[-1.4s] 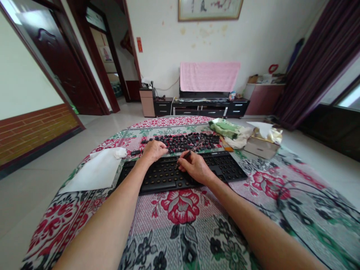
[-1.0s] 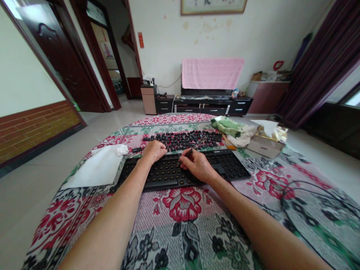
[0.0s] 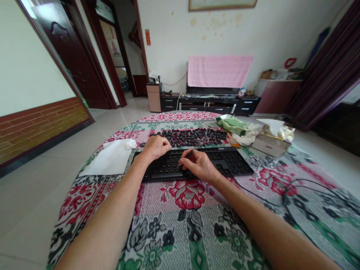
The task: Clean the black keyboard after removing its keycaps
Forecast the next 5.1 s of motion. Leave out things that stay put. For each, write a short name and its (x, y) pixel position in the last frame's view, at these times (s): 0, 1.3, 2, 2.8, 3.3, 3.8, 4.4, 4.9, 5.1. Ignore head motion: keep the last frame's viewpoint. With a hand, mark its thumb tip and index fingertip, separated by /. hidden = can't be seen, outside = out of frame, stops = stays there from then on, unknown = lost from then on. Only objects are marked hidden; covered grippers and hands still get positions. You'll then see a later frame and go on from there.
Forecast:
black wire keycap puller: (188, 155) (172, 164) (179, 157) (191, 151) stops
black keycap: hidden (166, 176) (169, 167) hidden hidden hidden hidden hidden hidden
left hand: (170, 146)/(170, 148) (167, 161)/(167, 164) (168, 164)/(168, 166) (154, 148)/(155, 146) (157, 148)/(157, 147) (154, 145)/(153, 146) (152, 149)/(150, 151) stops
right hand: (181, 159)/(183, 158) (168, 170)/(168, 171) (173, 161)/(175, 162) (184, 152)/(185, 153) (184, 153)/(184, 156) stops

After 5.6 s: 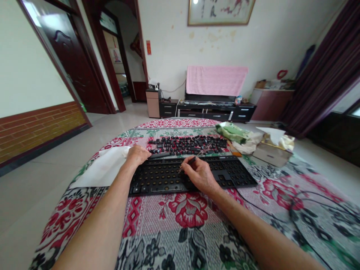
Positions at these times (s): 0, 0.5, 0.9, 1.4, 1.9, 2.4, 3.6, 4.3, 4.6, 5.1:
black wire keycap puller: (191, 160) (190, 161) (188, 163) (191, 162) (191, 161) (164, 173) (180, 159) (177, 176) (177, 165) (181, 162)
black keycap: hidden hidden hidden hidden hidden (149, 191) (166, 165) (163, 171) (166, 167) (146, 159)
left hand: (151, 154)/(150, 157) (144, 155)/(144, 156) (163, 163)/(165, 161) (168, 161)/(171, 163) (168, 160)/(172, 159) (161, 163)/(167, 164) (166, 163)/(168, 164) (166, 169)/(169, 167) (168, 168)/(168, 167) (153, 153)/(153, 153)
right hand: (184, 164)/(184, 167) (183, 165)/(183, 166) (181, 167)/(181, 169) (184, 165)/(185, 166) (183, 165)/(184, 166) (153, 184)/(155, 186) (172, 161)/(174, 163) (170, 174)/(165, 173) (172, 168)/(171, 167) (174, 165)/(174, 164)

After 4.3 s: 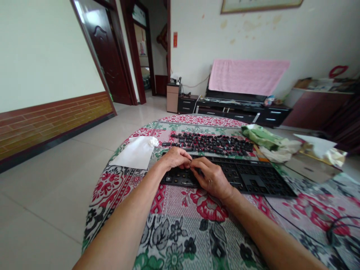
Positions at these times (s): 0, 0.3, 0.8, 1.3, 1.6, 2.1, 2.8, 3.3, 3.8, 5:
black wire keycap puller: (201, 172) (202, 162) (206, 159) (205, 159) (204, 160) (205, 160) (204, 160) (191, 164) (185, 166) (178, 168)
black keycap: (190, 164) (192, 161) (174, 151) hidden hidden hidden hidden hidden hidden hidden
left hand: (189, 163)/(192, 162) (191, 162)/(192, 162) (178, 147)/(177, 146) (166, 145)/(166, 145) (165, 146)/(166, 147) (165, 147)/(164, 148) (164, 145)/(162, 149) (176, 153)/(178, 155) stops
right hand: (195, 169)/(190, 167) (196, 163)/(195, 162) (198, 161)/(198, 160) (198, 161)/(198, 161) (198, 161)/(198, 161) (198, 161)/(198, 161) (198, 162)/(198, 161) (184, 168)/(183, 167) (176, 172)/(176, 172) (172, 174)/(171, 175)

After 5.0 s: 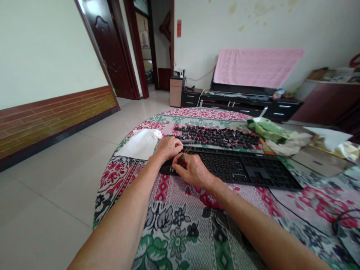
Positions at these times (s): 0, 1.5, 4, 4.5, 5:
black wire keycap puller: (182, 159) (195, 151) (189, 152) (176, 157) (175, 156)
black keycap: (172, 170) (186, 153) hidden hidden hidden
left hand: (181, 146)/(181, 147) (184, 153)/(186, 154) unknown
right hand: (176, 164)/(174, 166) (189, 153)/(188, 153) (182, 156)/(181, 156) (167, 165)/(167, 166) (168, 163)/(167, 165)

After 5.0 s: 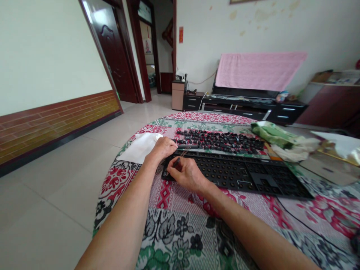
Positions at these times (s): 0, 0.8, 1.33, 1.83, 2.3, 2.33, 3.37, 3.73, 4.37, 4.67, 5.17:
black wire keycap puller: (178, 161) (182, 157) (193, 150) (201, 147) (198, 149) (198, 149) (198, 149) (198, 150) (198, 149) (198, 149) (205, 144)
black keycap: (166, 175) (170, 166) (181, 150) hidden hidden hidden hidden hidden hidden hidden hidden
left hand: (175, 148)/(178, 150) (174, 148)/(176, 149) (182, 147)/(182, 150) (169, 135)/(169, 137) (161, 140)/(161, 141) (160, 140)/(161, 142) unknown
right hand: (170, 169)/(169, 171) (175, 158)/(175, 160) (185, 150)/(184, 149) (194, 146)/(193, 146) (193, 148)/(192, 148) (193, 148)/(192, 148) (193, 149)/(191, 149) (193, 149)/(191, 150) (193, 149)/(191, 149) (193, 149)/(191, 149) (196, 143)/(195, 143)

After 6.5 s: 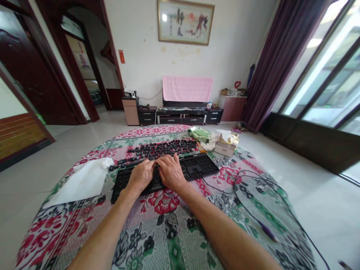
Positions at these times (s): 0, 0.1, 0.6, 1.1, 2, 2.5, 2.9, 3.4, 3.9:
left hand: (154, 164)/(155, 166) (155, 165)/(157, 166) (159, 163)/(160, 157) (163, 165)/(165, 163) (158, 166)/(160, 165) stops
right hand: (159, 167)/(155, 161) (161, 167)/(156, 163) (189, 150)/(186, 147) (215, 159)/(212, 156) (204, 147)/(205, 145) (209, 146)/(209, 145) (213, 143)/(209, 141) (210, 145)/(208, 144) (208, 149)/(208, 149)

